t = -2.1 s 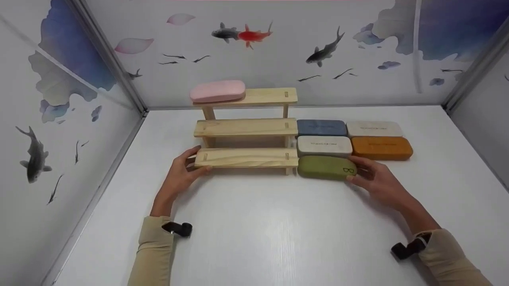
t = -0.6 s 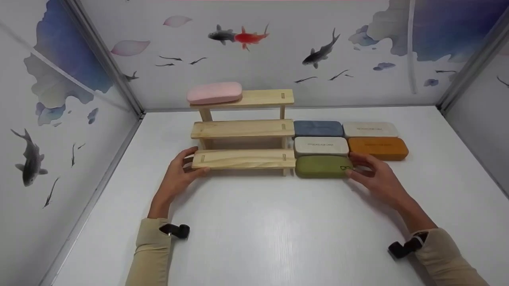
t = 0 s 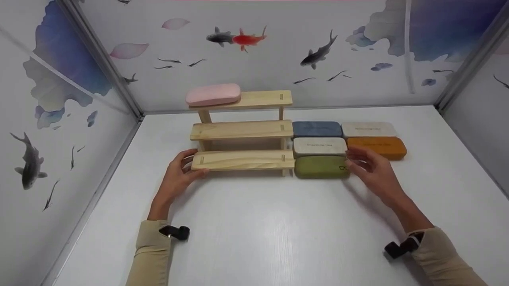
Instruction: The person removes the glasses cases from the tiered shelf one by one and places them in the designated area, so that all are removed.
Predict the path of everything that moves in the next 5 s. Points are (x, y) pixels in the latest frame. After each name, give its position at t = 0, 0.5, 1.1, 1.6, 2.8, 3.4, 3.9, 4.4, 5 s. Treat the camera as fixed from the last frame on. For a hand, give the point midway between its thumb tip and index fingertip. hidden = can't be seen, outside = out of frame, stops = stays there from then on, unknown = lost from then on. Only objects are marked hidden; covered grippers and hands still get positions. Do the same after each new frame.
right hand: (350, 156) (336, 145) (305, 136) (287, 124) (253, 108) (246, 103) (241, 100) (237, 98) (232, 95)

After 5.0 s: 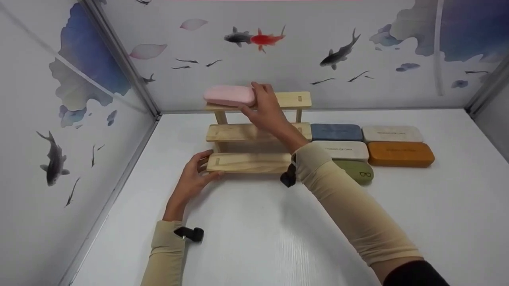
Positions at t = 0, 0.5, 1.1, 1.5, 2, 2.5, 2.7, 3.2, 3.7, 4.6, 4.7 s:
pink glasses case: (230, 95) (231, 95) (236, 99) (240, 102) (255, 102) (267, 107) (275, 110) (297, 116) (320, 122) (345, 138) (347, 139)
right hand: (249, 97) (250, 97) (252, 103) (256, 106) (273, 108) (287, 113) (296, 116) (318, 123) (342, 131) (369, 143) (370, 143)

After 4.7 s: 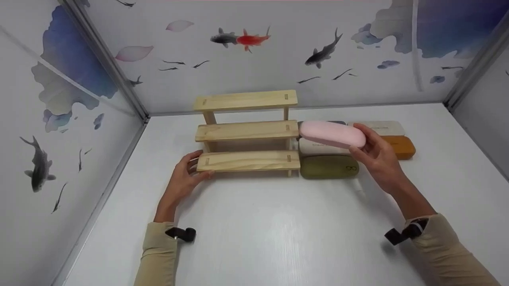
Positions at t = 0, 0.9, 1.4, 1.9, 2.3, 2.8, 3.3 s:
pink glasses case: (332, 134) (362, 149) (378, 152) (391, 156) (394, 161) (394, 166) (392, 166)
right hand: (355, 138) (384, 151) (400, 155) (413, 158) (417, 162) (417, 165) (418, 167)

